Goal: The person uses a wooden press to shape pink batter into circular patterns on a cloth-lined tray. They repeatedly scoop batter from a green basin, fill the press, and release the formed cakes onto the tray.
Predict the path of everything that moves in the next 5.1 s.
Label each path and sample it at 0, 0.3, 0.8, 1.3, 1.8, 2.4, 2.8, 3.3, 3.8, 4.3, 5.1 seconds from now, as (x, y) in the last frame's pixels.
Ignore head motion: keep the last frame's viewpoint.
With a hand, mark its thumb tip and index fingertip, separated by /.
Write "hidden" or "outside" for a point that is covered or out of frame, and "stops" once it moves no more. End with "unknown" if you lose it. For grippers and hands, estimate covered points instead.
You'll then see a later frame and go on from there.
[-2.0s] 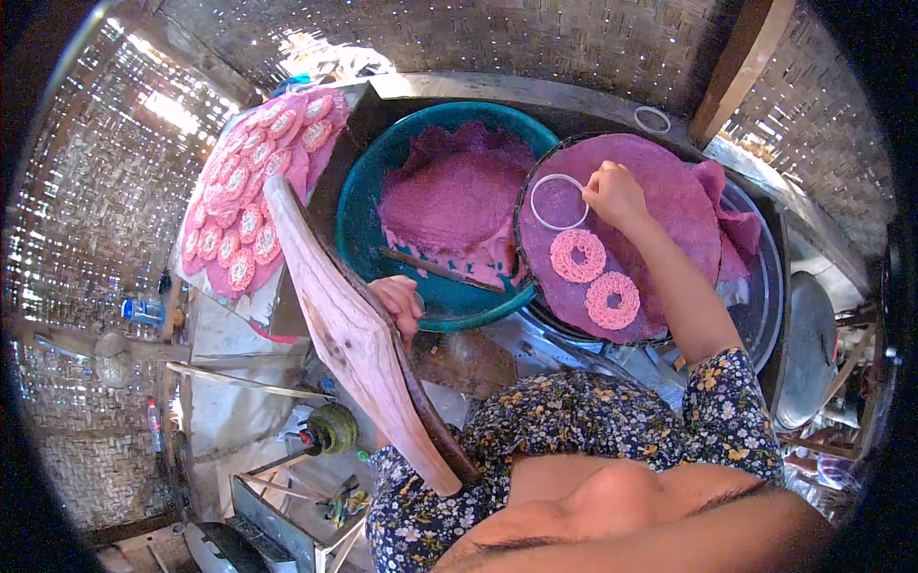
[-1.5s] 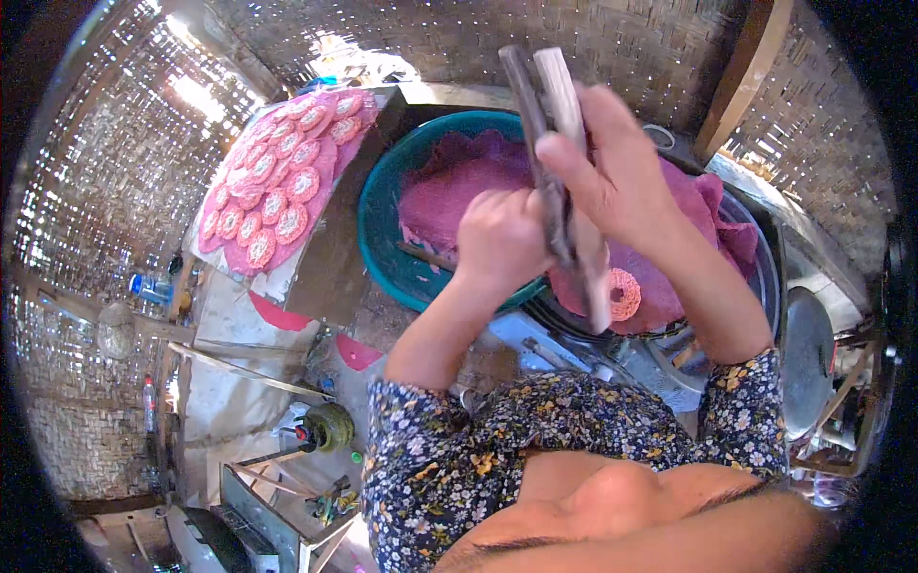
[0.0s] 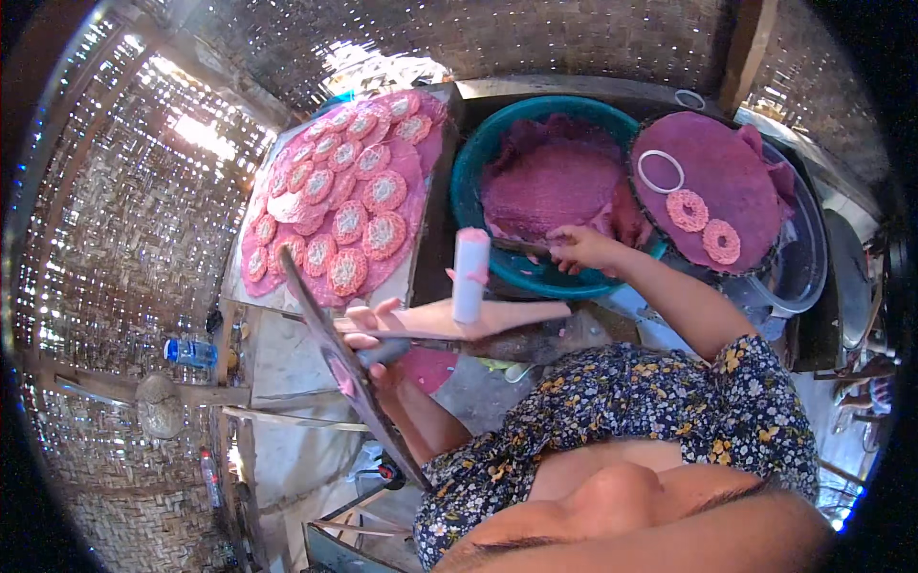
light wooden press handle with white plunger: (462, 318) (470, 339) (482, 322) (480, 315) (482, 318) (482, 319) (484, 313) (463, 340) (514, 319) (536, 291) (520, 321)
dark wooden press handle with metal barrel: (349, 375) (363, 370) (375, 349) (378, 339) (379, 340) (381, 346) (383, 333) (392, 327) (545, 256) (527, 254) (542, 254)
flat batter spatula: (524, 248) (533, 254) (610, 252) (620, 228) (607, 224) (607, 231) (599, 232) (612, 243) (648, 231) (592, 234) (595, 236)
left hand: (377, 382)/(366, 349) (399, 379)/(397, 350) (401, 379)/(399, 347) (408, 364)/(406, 335) (410, 369)/(409, 338) (416, 359)/(409, 332) (423, 341)/(414, 317) (400, 305)/(404, 291) (554, 257)/(543, 224) (539, 239)/(533, 208) (546, 239)/(529, 217)
right hand: (550, 253)/(546, 243) (538, 253)/(544, 263) (609, 239)/(616, 249) (647, 219)/(642, 212) (616, 221)/(617, 217) (633, 228)/(634, 225) (618, 235)/(619, 230) (654, 248)/(655, 232) (709, 231)/(708, 233) (642, 253)/(631, 238) (635, 252)/(623, 239)

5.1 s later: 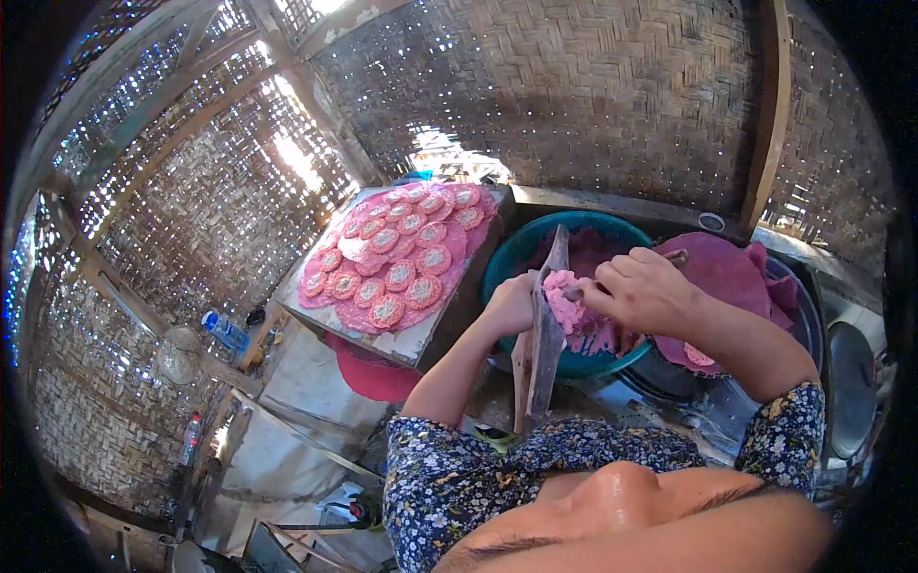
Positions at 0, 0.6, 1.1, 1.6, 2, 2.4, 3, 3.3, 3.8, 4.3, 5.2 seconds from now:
light wooden press handle with white plunger: (522, 372) (533, 350) (508, 363) (521, 366) (521, 361) (548, 336) (559, 341) (540, 344) (487, 333) (623, 312) (660, 293)
dark wooden press handle with metal barrel: (549, 318) (497, 287) (534, 310) (549, 310) (503, 301) (512, 280) (511, 258) (497, 275) (374, 294) (487, 294) (616, 301)
flat batter spatula: (584, 291) (614, 270) (615, 274) (590, 295) (597, 270) (590, 279) (577, 315) (592, 272) (569, 338) (543, 328) (543, 328)
left hand: (553, 303)/(544, 288) (533, 281)/(532, 260) (537, 305)/(531, 280) (551, 309)/(544, 287) (523, 289)/(529, 266) (532, 276)/(534, 251) (530, 269)/(530, 259) (526, 270)/(520, 255) (395, 297)/(394, 275) (529, 301)/(535, 239) (639, 364)/(652, 314)
right hand: (611, 298)/(601, 287) (640, 286)/(644, 259) (661, 276)/(667, 271) (605, 302)/(603, 281) (650, 274)/(635, 259) (622, 305)/(623, 283) (604, 329)/(603, 303) (618, 292)/(618, 273) (606, 338)/(596, 339) (687, 315)/(616, 337) (652, 378)/(669, 307)

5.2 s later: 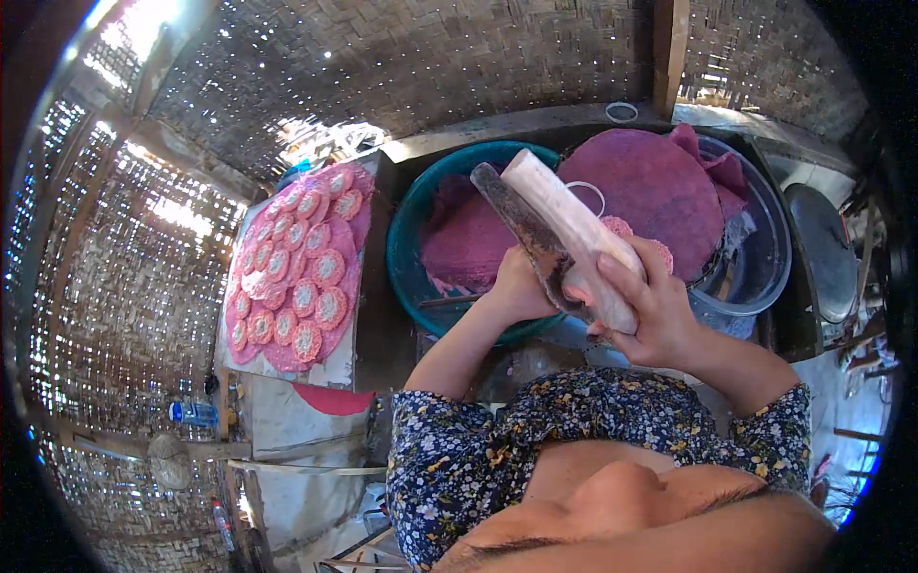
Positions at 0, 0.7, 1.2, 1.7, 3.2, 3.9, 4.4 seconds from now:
light wooden press handle with white plunger: (579, 241) (682, 139) (631, 158) (596, 160) (380, 293) (350, 341) (341, 339)
dark wooden press handle with metal barrel: (534, 244) (612, 242) (602, 193) (573, 187) (434, 303) (403, 341) (394, 338)
white plastic ring mold: (582, 202) (582, 202) (582, 202) (582, 202) (582, 202) (581, 216) (628, 198)
left hand: (581, 304)/(580, 245) (545, 137)/outside (504, 103)/(537, 80) (461, 111)/(491, 90) (448, 290)/(434, 276) (429, 314)/(411, 315) (419, 314)/(406, 315)
right hand: (597, 334)/(593, 262) (731, 237)/(637, 244) (696, 195)/(662, 216) (658, 202)/(648, 215) (600, 246)/(594, 201) (603, 204)/(606, 205) (649, 194)/(651, 195)

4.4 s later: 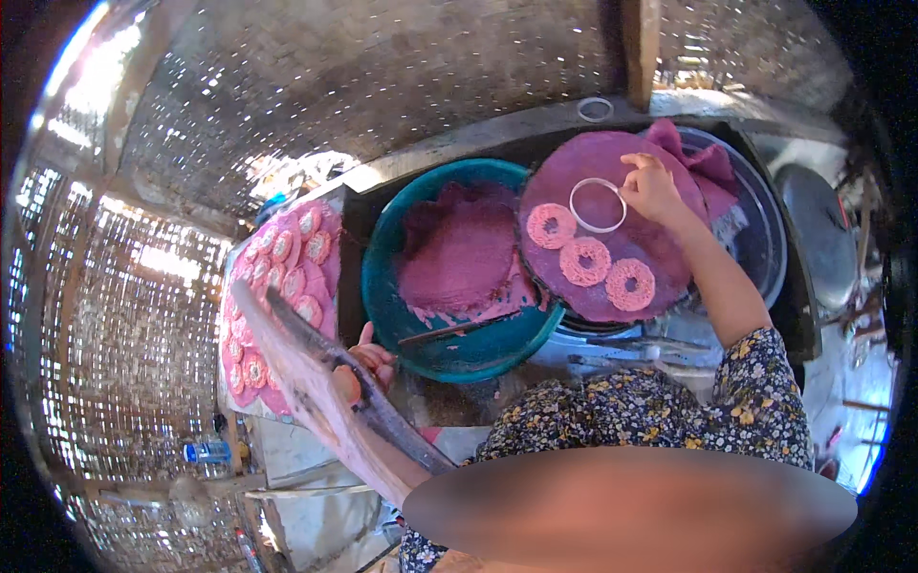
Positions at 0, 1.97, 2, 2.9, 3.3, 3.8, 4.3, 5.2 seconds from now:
light wooden press handle with white plunger: (316, 394) (460, 280) (452, 292) (364, 365) (364, 366) (522, 236) (608, 260) (591, 252)
dark wooden press handle with metal barrel: (366, 387) (389, 243) (390, 247) (415, 365) (418, 369) (475, 257) (579, 297) (578, 276)
white plastic ring mold: (598, 205) (569, 311) stops
round tray lined with purple cloth: (612, 226) (612, 226) (612, 226) (592, 233) (570, 254) (584, 267) stops
left hand: (386, 360)/(375, 362) (450, 288)/(434, 261) (451, 288)/(436, 261) (422, 333)/(408, 301) (427, 336)/(412, 303) (510, 276)/(486, 254) (448, 186)/(497, 156) (452, 196)/(480, 179)
right hand: (623, 194)/(625, 195) (585, 330)/(573, 294) (599, 308)/(596, 272) (674, 267)/(679, 240) (660, 268)/(663, 242) (610, 314)/(588, 285) (666, 271)/(634, 312) (631, 269)/(637, 284)

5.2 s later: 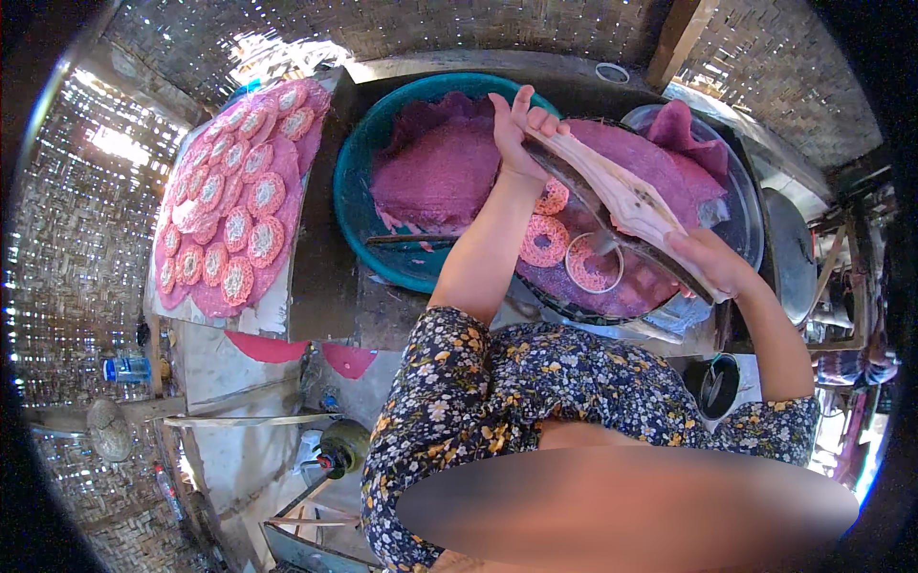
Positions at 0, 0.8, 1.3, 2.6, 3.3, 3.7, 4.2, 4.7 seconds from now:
light wooden press handle with white plunger: (631, 205) (614, 157) (362, 241) (362, 254) (626, 175) (625, 183) (610, 172) (609, 169)
dark wooden press handle with metal barrel: (610, 226) (585, 174) (418, 290) (426, 308) (608, 198) (611, 207) (598, 205) (592, 203)
white plastic ring mold: (594, 262) (594, 262) (593, 269) (606, 218) (597, 222) stops
left hand: (484, 99)/(526, 89) (579, 180)/(579, 144) (398, 217)/(395, 206) (360, 220)/(374, 207) (493, 63)/(550, 61) (495, 89)/(541, 88) (478, 71)/(523, 74) (585, 152)/(586, 148)
right hand: (672, 236)/(662, 257) (647, 215)/(633, 223) (624, 255)/(630, 258) (630, 208)/(639, 205) (677, 205)/(647, 235) (675, 210)/(661, 241) (654, 210)/(655, 224) (659, 217)/(656, 231)

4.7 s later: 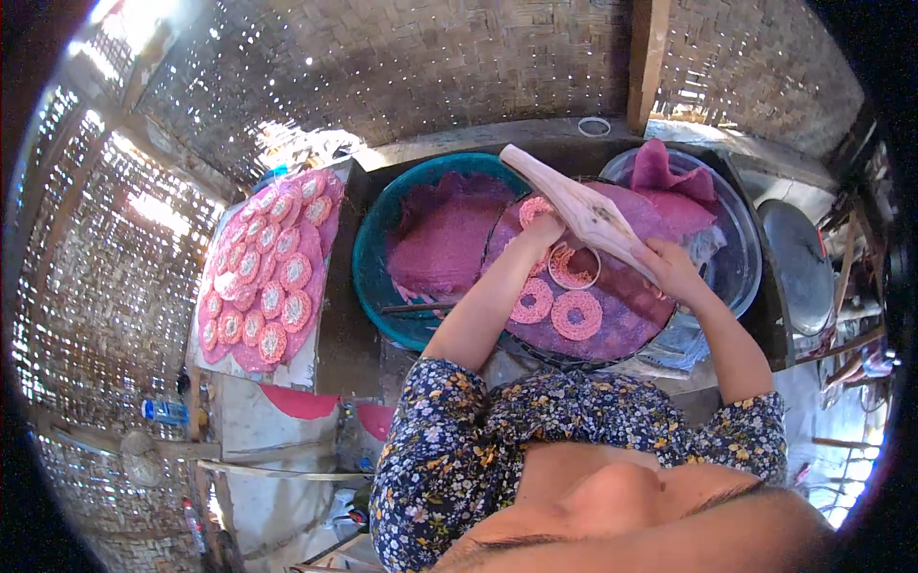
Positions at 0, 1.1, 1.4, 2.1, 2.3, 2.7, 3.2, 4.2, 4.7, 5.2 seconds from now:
light wooden press handle with white plunger: (591, 216) (624, 203) (619, 347) (505, 289) (364, 331) (356, 408) (368, 382) (355, 373) (358, 372) (349, 369)
dark wooden press handle with metal barrel: (581, 251) (591, 249) (597, 248) (319, 350) (252, 395) (259, 430) (283, 395) stops
flat batter spatula: (416, 308) (416, 308) (416, 308) (416, 308) (416, 308) (416, 308) (407, 295) (457, 273) (474, 246) (510, 265)
round tray lined with purple cloth: (582, 274) (582, 274) (582, 274) (582, 274) (582, 274) (594, 255) (598, 210) stops
left hand: (571, 205)/(574, 201) (614, 237)/(606, 220) (583, 303)/(573, 285) (340, 354)/(340, 303) (259, 394)/(256, 356) (277, 432)/(274, 411) (316, 409)/(308, 384) (331, 416)/(282, 396) (334, 414)/(300, 391) (337, 414)/(293, 389)
right hand: (636, 249)/(641, 264) (613, 218)/(640, 161) (621, 349)/(643, 305) (620, 311)/(628, 271) (505, 362)/(505, 336) (576, 332)/(582, 312) (456, 303)/(469, 292) (561, 290)/(556, 289) (582, 238)/(583, 232) (581, 275)/(586, 273)

